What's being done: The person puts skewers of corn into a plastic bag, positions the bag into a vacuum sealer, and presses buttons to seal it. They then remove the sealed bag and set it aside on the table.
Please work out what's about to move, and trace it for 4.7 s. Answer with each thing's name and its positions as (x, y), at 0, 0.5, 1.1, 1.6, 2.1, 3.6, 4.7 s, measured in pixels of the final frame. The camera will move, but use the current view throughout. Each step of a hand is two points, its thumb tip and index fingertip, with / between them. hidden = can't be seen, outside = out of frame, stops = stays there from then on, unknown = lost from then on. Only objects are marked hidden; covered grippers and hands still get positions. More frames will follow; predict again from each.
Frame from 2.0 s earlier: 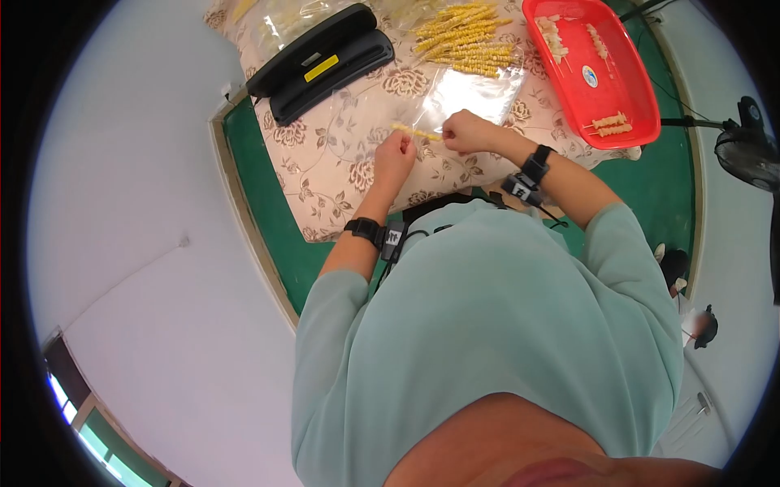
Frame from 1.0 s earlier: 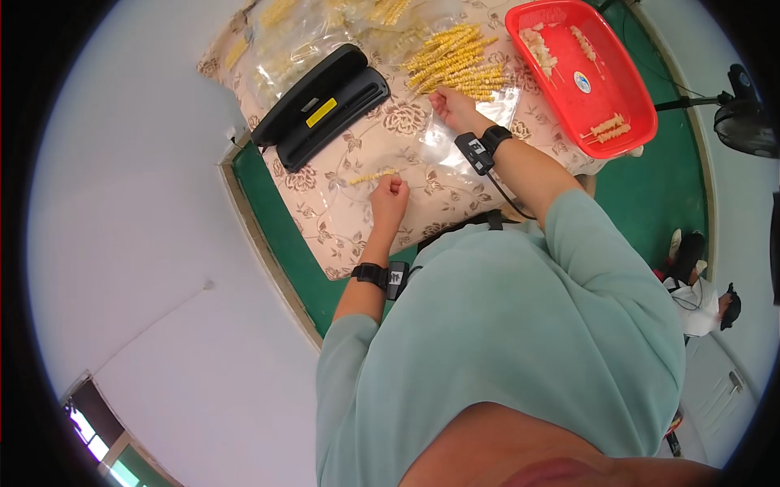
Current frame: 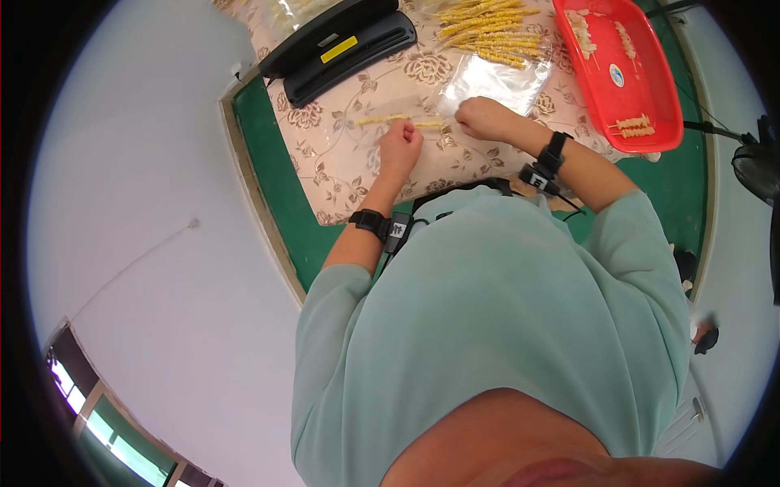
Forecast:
corn skewer: (425, 124) (382, 132) (375, 133) stops
right hand: (464, 126)/(467, 124) (424, 111)/(422, 108) (469, 63)/(470, 59) (476, 48)/(473, 55) (481, 40)/(475, 48) (470, 41)/(467, 50) (487, 135)/(490, 132)

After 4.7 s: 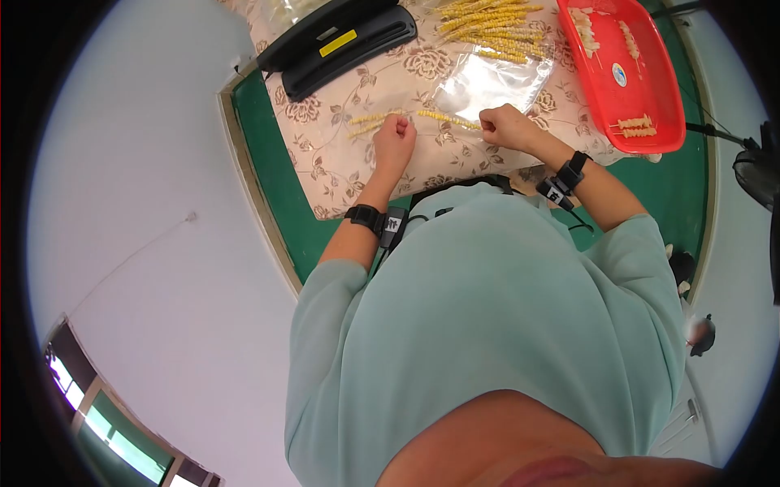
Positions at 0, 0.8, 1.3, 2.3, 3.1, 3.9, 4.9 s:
clear plastic bag: (367, 130) (378, 127) stops
corn skewer: (447, 118) (462, 122) (559, 139) (584, 157) (561, 136) (555, 135) (537, 136)
left hand: (410, 125)/(405, 126) (422, 129)/(418, 111) (515, 114)/(519, 109) (539, 98)/(540, 92) (524, 95)/(528, 95) (518, 97)/(522, 99) (486, 106)/(487, 110)
right hand: (486, 132)/(489, 129) (492, 145)/(493, 142) (553, 173)/(556, 171) (567, 185)/(569, 186) (555, 167)/(558, 166) (554, 164)/(556, 163) (549, 159)/(551, 158)

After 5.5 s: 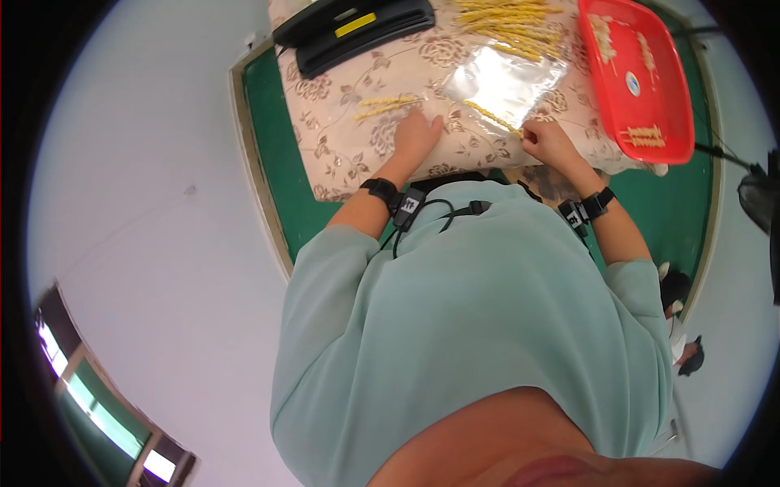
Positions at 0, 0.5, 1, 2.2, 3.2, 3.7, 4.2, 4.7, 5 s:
clear plastic bag: (383, 117) (367, 118) (364, 116) (378, 108) (370, 108) stops
corn skewer: (492, 117) (461, 111) (452, 110) (367, 127) stops
corn skewer: hidden hidden hidden hidden (497, 42) (464, 86) (399, 111) (375, 122) (368, 127)
left hand: (441, 119)/(420, 120) (428, 114)/(413, 117) (415, 111)/(408, 114) (419, 110)/(415, 114) (416, 104)/(410, 109) (414, 106)/(409, 109) (415, 104)/(410, 107) (406, 100)/(403, 105) (408, 104)/(404, 110)
right hand: (527, 140)/(530, 138) (503, 126)/(505, 123) (492, 122)/(494, 120) (499, 20)/(494, 25) (505, 45)/(503, 49) (499, 101)/(501, 101) (432, 110)/(433, 108) (418, 113)/(414, 111) (501, 25)/(499, 26)

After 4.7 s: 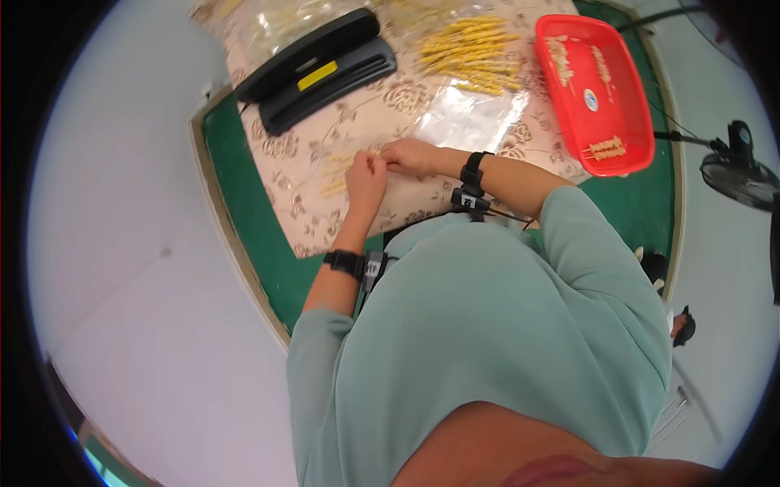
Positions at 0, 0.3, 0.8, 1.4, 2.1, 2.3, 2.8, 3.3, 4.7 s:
clear plastic bag: (339, 173) (340, 172) (341, 169) (338, 170) (338, 178) (337, 179) (328, 181) (354, 175) (310, 170)
corn skewer: hidden hidden hidden (468, 78) (409, 157) (370, 170) (339, 187) hidden hidden
left hand: (378, 157)/(375, 162) (380, 160)/(377, 166) (377, 155)/(374, 161) (374, 155)/(372, 159) (381, 160)/(378, 163) (383, 160)/(380, 163) (374, 153)/(373, 156) (351, 150)/(354, 126) (294, 173)/(294, 161)
right hand: (390, 167)/(386, 165) (463, 65)/(460, 66) (469, 39)/(469, 45) (477, 64)/(474, 68) (442, 155)/(442, 154) (406, 162)/(408, 161) (394, 174)/(379, 172) (390, 192)/(397, 182) (333, 160)/(334, 157)

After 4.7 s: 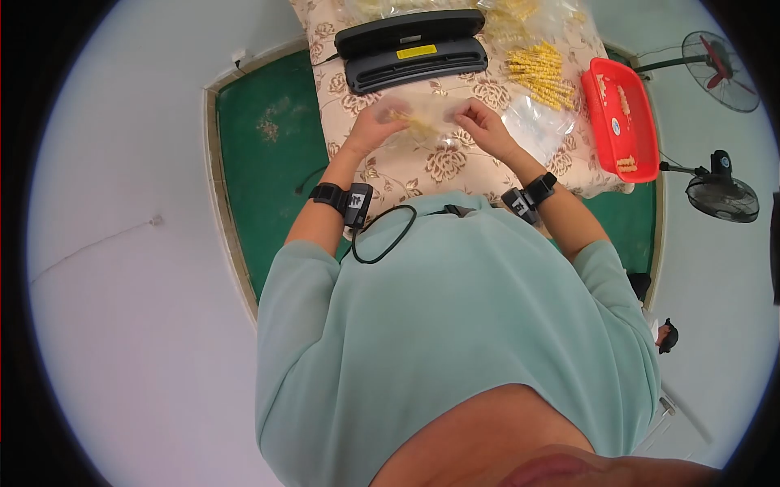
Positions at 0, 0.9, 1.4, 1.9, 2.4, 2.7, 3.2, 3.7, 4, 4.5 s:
clear plastic bag: (425, 123) (444, 116) (440, 118) (441, 117) (461, 120) (464, 119) (455, 115) (440, 105) stops
left hand: (406, 121)/(408, 110) (434, 114)/(434, 107) (427, 110)/(430, 106) (431, 107)/(434, 104) (443, 116)/(449, 108) (442, 115)/(445, 109) (434, 107)/(434, 105) (411, 104)/(414, 106) stops
right hand: (455, 118)/(456, 117) (467, 124)/(461, 121) (455, 122)/(448, 117) (462, 116)/(453, 114) (478, 124)/(468, 121) (479, 128)/(473, 125) (475, 127)/(469, 128) (462, 111)/(461, 117) stops

